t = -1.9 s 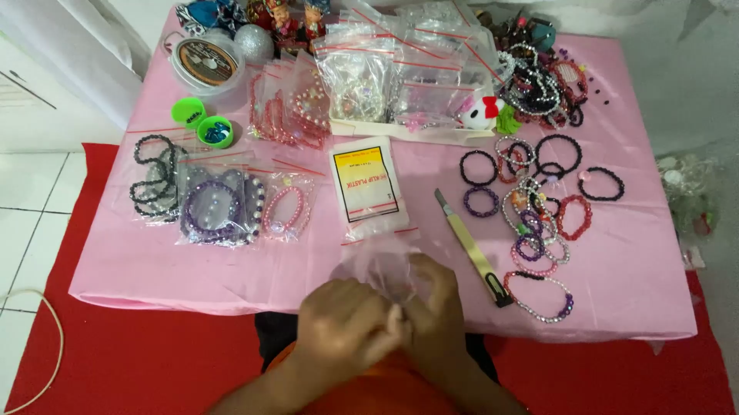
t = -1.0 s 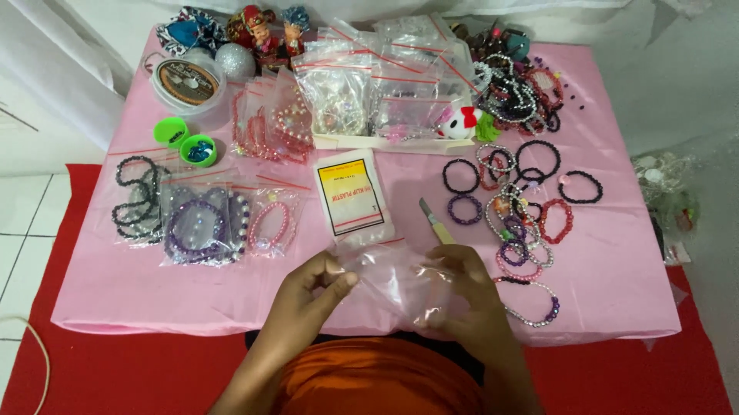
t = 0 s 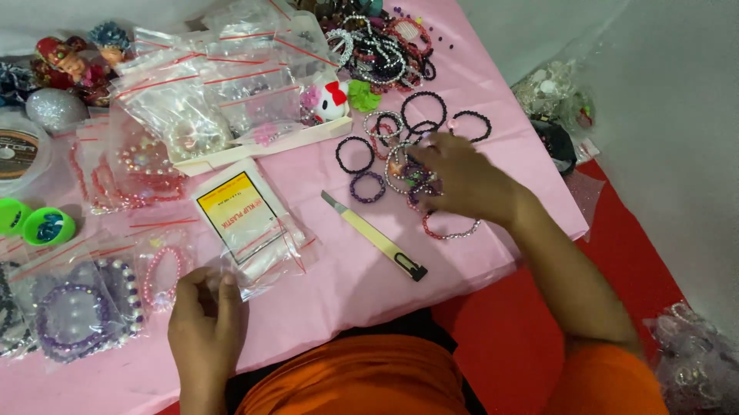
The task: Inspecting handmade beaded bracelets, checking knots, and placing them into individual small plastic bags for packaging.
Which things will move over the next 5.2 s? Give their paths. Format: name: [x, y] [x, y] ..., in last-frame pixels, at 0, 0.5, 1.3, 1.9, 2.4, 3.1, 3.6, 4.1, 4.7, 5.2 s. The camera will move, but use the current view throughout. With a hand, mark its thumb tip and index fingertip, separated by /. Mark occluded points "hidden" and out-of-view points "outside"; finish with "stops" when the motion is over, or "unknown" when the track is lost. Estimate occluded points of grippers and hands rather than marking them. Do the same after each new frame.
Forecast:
small clear zip bag: [268, 261] [269, 260] [272, 258] [270, 258] [248, 264] [241, 264] [200, 279] stops
black bead bracelet with colorful charms: [444, 143] [465, 123] [428, 174] [423, 174] [425, 173] [330, 223] [306, 279] [304, 297] stops
dark purple bead bracelet: [423, 184] [496, 93] [473, 113] [445, 146] stops
silver bead bracelet with orange charm: [404, 168] [454, 114] [437, 136] [432, 141] stops
left hand: [228, 281]/[218, 275] [232, 282]/[219, 273] [233, 284]/[223, 275] [232, 283]/[221, 273] [199, 286]/[180, 276] [271, 308]/[259, 274] [245, 296]/[276, 297] [212, 339]/[256, 300] [204, 360]/[255, 306] [267, 349]/[250, 299]
right hand: [418, 204]/[407, 151] [484, 110]/[475, 92] [471, 125]/[468, 121] [458, 175]/[458, 172] [459, 171]/[459, 176] [366, 201]/[352, 191] [359, 230]/[342, 228] [369, 237]/[352, 221] [369, 214]/[355, 211] [346, 254]/[335, 251]

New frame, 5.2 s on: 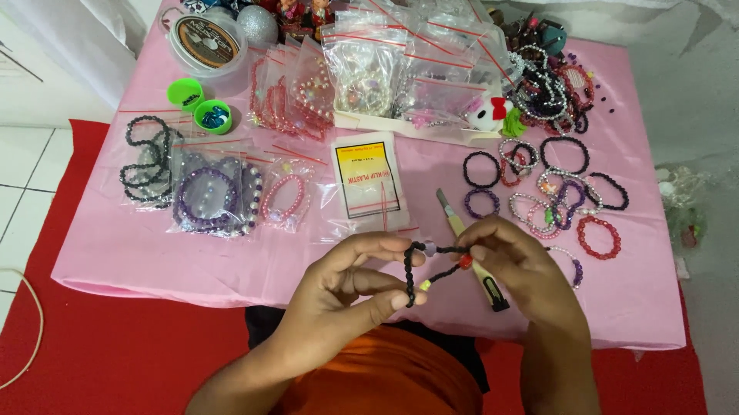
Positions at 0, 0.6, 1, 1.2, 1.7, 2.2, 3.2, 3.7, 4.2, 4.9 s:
black bead bracelet with colorful charms: [434, 270] [416, 280] [419, 289] [434, 305] [443, 320] [454, 325] [448, 312] [447, 311] [454, 305] [418, 314]
left hand: [404, 300]/[407, 251] [408, 300]/[415, 249] [414, 304]/[428, 247] [427, 312]/[452, 259] [417, 324]/[457, 283] [430, 332]/[446, 315] [428, 313]/[446, 326] [422, 308]/[418, 316] [429, 316]/[432, 312] [421, 305]/[418, 323]
right hand: [471, 253]/[459, 247] [430, 283]/[420, 272] [463, 307]/[451, 301] [464, 319]/[462, 286] [497, 293]/[476, 290] [508, 290]/[492, 283] [482, 267]/[479, 259] [484, 274]/[482, 268] [486, 272]/[481, 264] [460, 293]/[462, 278]

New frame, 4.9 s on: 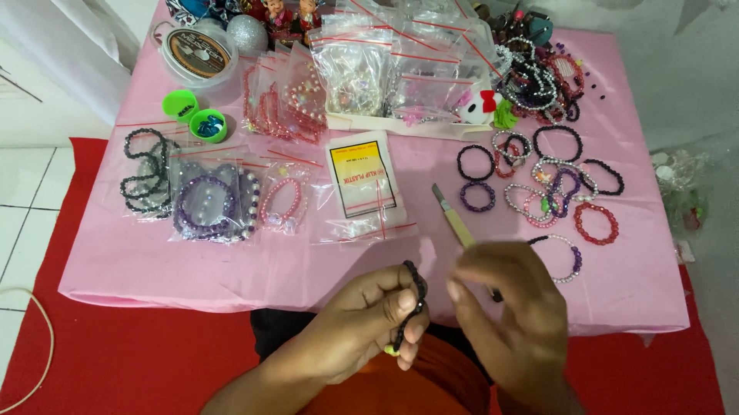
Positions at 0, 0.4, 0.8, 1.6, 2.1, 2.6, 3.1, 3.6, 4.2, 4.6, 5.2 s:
small clear zip bag: [351, 214] [351, 214] [351, 214] [351, 214] [351, 214] [351, 214] [351, 214] [351, 214] [351, 214] [356, 214] [377, 225]
black bead bracelet with colorful charms: [412, 305] [416, 298] [419, 302] [420, 296] [417, 292] [411, 285] [397, 284] [392, 284] [441, 279] [469, 257] [508, 203]
left hand: [414, 297]/[413, 314] [413, 301]/[416, 315] [409, 303]/[414, 308] [408, 300]/[411, 303] [402, 296]/[412, 299] [401, 286]/[410, 292] [387, 275]/[394, 284] [385, 286]/[385, 277] [374, 289]/[383, 271] [374, 249]/[372, 202] [401, 239]/[391, 232]
right hand: [451, 282]/[452, 268] [436, 319]/[437, 303] [436, 322]/[431, 300] [429, 313]/[428, 302] [430, 297]/[427, 295] [424, 288]/[421, 287] [411, 283]/[410, 279] [428, 278]/[416, 252] [461, 275]/[447, 277] [495, 255]/[482, 253] [595, 190]/[577, 157]

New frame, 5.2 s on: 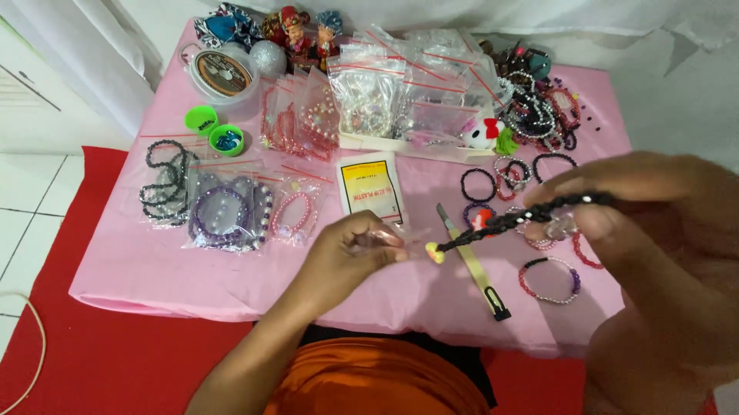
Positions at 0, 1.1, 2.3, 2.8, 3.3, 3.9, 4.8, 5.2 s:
small clear zip bag: [383, 240] [398, 271] [404, 275] [401, 269] [403, 266] [412, 246] [391, 246] [392, 255]
black bead bracelet with colorful charms: [508, 221] [438, 248] [407, 267] [403, 268] [402, 266] [412, 244] [391, 249] [391, 260]
left hand: [406, 254]/[397, 248] [423, 280]/[425, 264] [412, 261]/[415, 248] [410, 252]/[412, 245] [408, 246]/[411, 239] [383, 239]/[384, 233] [372, 221]/[375, 219] [381, 234]/[387, 235]
right hand: [584, 212]/[568, 182] [463, 239]/[456, 240] [427, 232]/[412, 230] [421, 237]/[429, 231] [431, 253]/[425, 235] [454, 226]/[446, 225] [416, 250]/[401, 235] [413, 250]/[394, 232]

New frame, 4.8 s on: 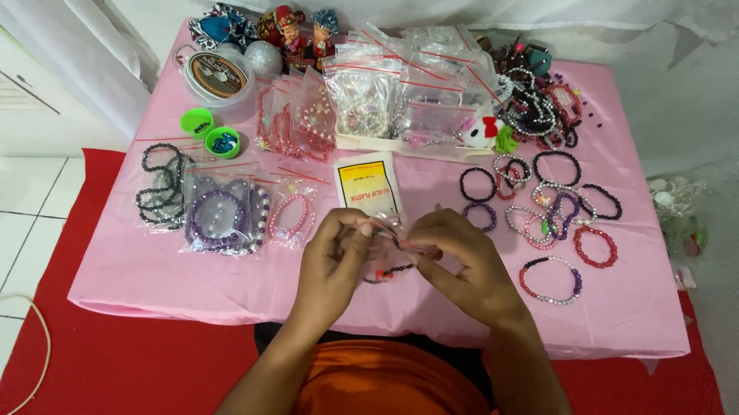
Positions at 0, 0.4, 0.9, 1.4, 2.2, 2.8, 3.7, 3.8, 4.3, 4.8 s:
small clear zip bag: [387, 251] [388, 260] [400, 270] [392, 260] [395, 271] [392, 273] [373, 262] [375, 259] [383, 258] [396, 255]
black bead bracelet with colorful charms: [387, 254] [387, 265] [400, 278] [389, 262] [395, 277] [388, 278] [372, 271] [374, 270] [382, 266] [395, 259]
left hand: [367, 225]/[371, 224] [377, 238]/[383, 240] [383, 256]/[381, 251] [381, 247]/[377, 245] [377, 254]/[376, 252] [362, 249]/[365, 253] [330, 229]/[335, 232] [329, 233]/[336, 222] [393, 274]/[394, 261] [381, 262]/[376, 261]
right hand: [412, 254]/[396, 239] [410, 254]/[390, 237] [424, 245]/[415, 232] [415, 255]/[405, 242] [422, 277]/[416, 285] [419, 282]/[430, 290] [385, 299]/[387, 298] [387, 296]/[379, 296] [399, 280]/[397, 281] [417, 265]/[417, 263]

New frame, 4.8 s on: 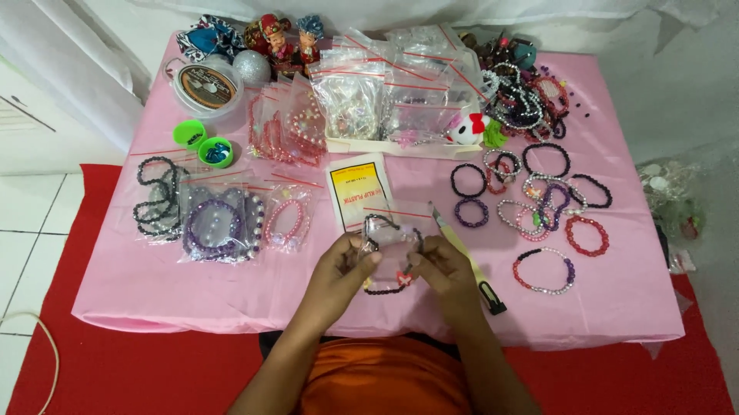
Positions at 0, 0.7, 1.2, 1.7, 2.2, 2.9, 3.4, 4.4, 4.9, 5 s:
small clear zip bag: [390, 249] [383, 258] [392, 262] [394, 282] [384, 264] [144, 180] [176, 176] [172, 182] stops
black bead bracelet with colorful charms: [390, 254] [382, 261] [391, 266] [394, 289] [382, 267] [143, 182] [173, 178] stops
bagged purple bead bracelet: [212, 225] [212, 225] [212, 225] [212, 225] [212, 225] [212, 225] [212, 225] [245, 221] [249, 215] [249, 215]
left hand: [376, 257]/[371, 256] [378, 256]/[376, 256] [369, 255]/[378, 253] [384, 276]/[382, 273] [376, 264]/[377, 247] [130, 176]/[116, 165] [172, 182]/[157, 159] [264, 257]/[242, 224] [330, 257]/[302, 229] [364, 268]/[351, 236]
right hand: [412, 257]/[412, 256] [403, 262]/[411, 259] [423, 254]/[419, 244] [422, 261]/[420, 260] [399, 265]/[402, 267] [406, 272]/[396, 270] [402, 275]/[392, 279] stops

